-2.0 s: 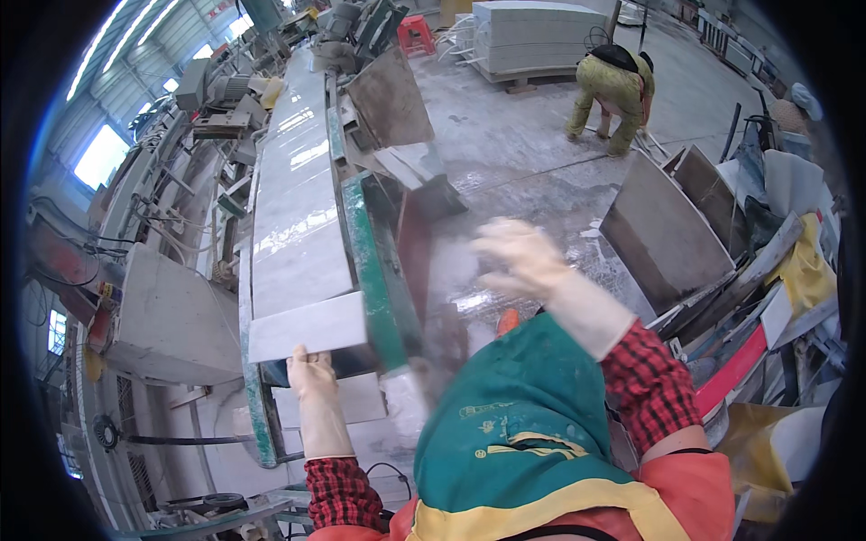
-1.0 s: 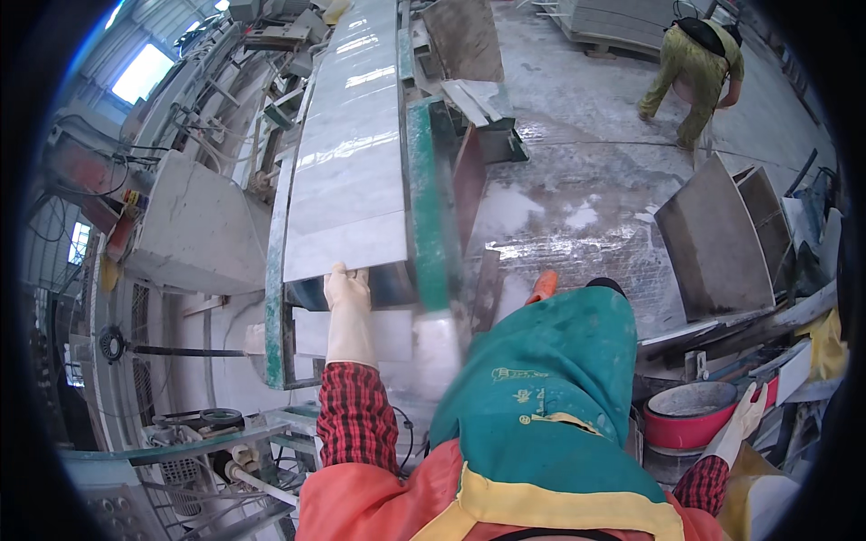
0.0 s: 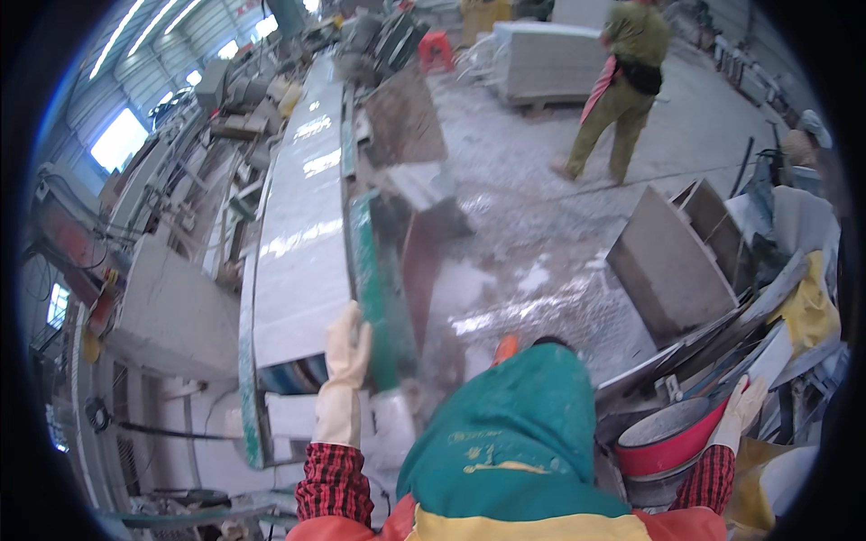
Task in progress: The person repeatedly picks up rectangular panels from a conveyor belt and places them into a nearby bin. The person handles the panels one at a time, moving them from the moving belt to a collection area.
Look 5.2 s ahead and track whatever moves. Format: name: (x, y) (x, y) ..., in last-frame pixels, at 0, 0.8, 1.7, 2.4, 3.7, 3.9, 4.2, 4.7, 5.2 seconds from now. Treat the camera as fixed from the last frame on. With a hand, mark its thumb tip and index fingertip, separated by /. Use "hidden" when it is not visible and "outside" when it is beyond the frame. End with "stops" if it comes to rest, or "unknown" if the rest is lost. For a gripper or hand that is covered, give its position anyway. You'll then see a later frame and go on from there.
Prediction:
left hand: (366, 328)/(353, 306) (397, 321)/(390, 298) (398, 320)/(393, 297) unknown
right hand: (748, 378)/(764, 376) (748, 367)/(759, 368) (742, 375)/(755, 373) (738, 380)/(752, 379) (722, 392)/(741, 382) (720, 394)/(740, 383) (714, 396)/(737, 383) (708, 400)/(733, 385) (703, 403)/(727, 389)

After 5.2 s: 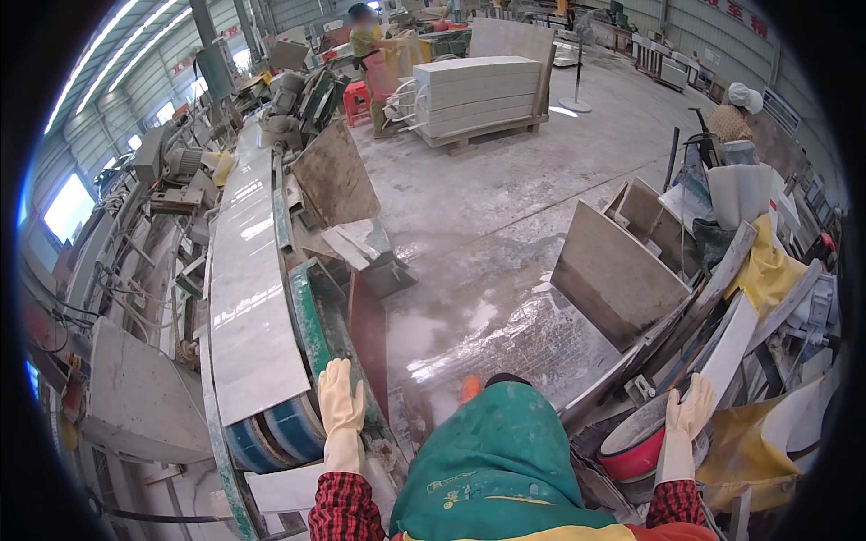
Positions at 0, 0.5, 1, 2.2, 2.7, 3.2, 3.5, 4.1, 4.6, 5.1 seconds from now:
white rectangular stone panel: (728, 350) (728, 350) (728, 350) (421, 304) (277, 423) (270, 412) (270, 412) (266, 411) (265, 404) (265, 404)
left hand: (357, 383)/(347, 363) (358, 383)/(347, 364) (358, 383)/(347, 363) (378, 355)/(384, 338) (278, 437)/(273, 428) (272, 426)/(268, 421) (267, 425)/(270, 422) (265, 420)/(280, 432) (296, 390)/(291, 383) (365, 380)/(356, 362)
right hand: (678, 395)/(699, 375) (673, 401)/(694, 380) (669, 405)/(693, 383) (483, 360)/(464, 311) (394, 397)/(374, 375) (651, 347)/(655, 333) (661, 365)/(666, 351) (636, 362)/(638, 348) (714, 347)/(726, 336) (719, 357)/(723, 363)

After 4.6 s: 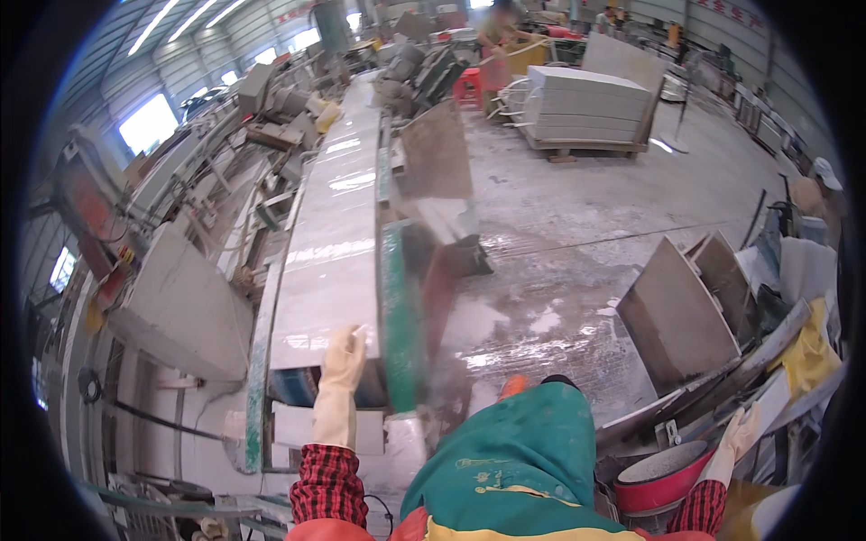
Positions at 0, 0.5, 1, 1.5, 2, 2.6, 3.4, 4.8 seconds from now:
left hand: (361, 336)/(357, 328) (431, 344)/(429, 324) stops
right hand: (745, 411)/(757, 404) (746, 423)/(747, 431) (742, 420)/(752, 423) (736, 422)/(749, 425) (733, 426)/(746, 428) (729, 431)/(743, 433) (724, 436)/(738, 437) (709, 447)/(727, 443)

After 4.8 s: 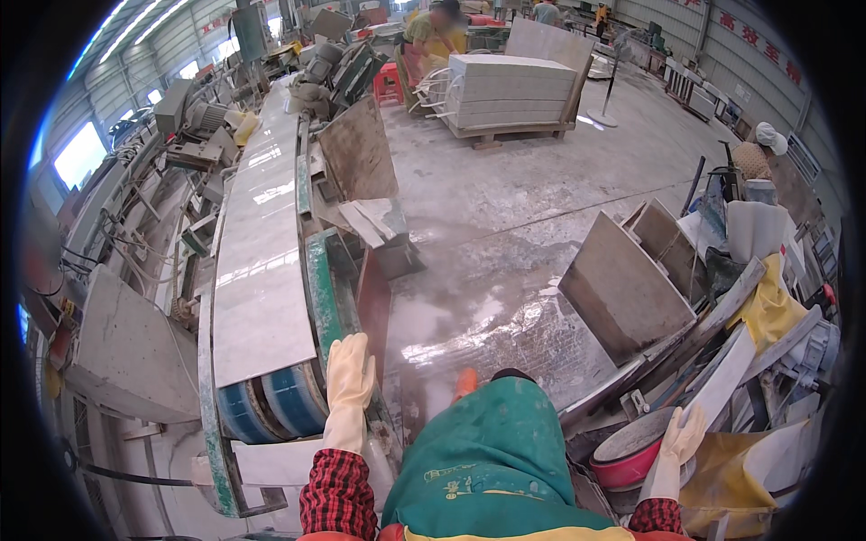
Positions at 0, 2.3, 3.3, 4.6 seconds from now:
white rectangular stone panel: (720, 383) (285, 378) (266, 378) (266, 373)
right hand: (681, 412)/(699, 406) (380, 388)/(351, 374) (614, 373)/(615, 356) (613, 394)/(613, 380)

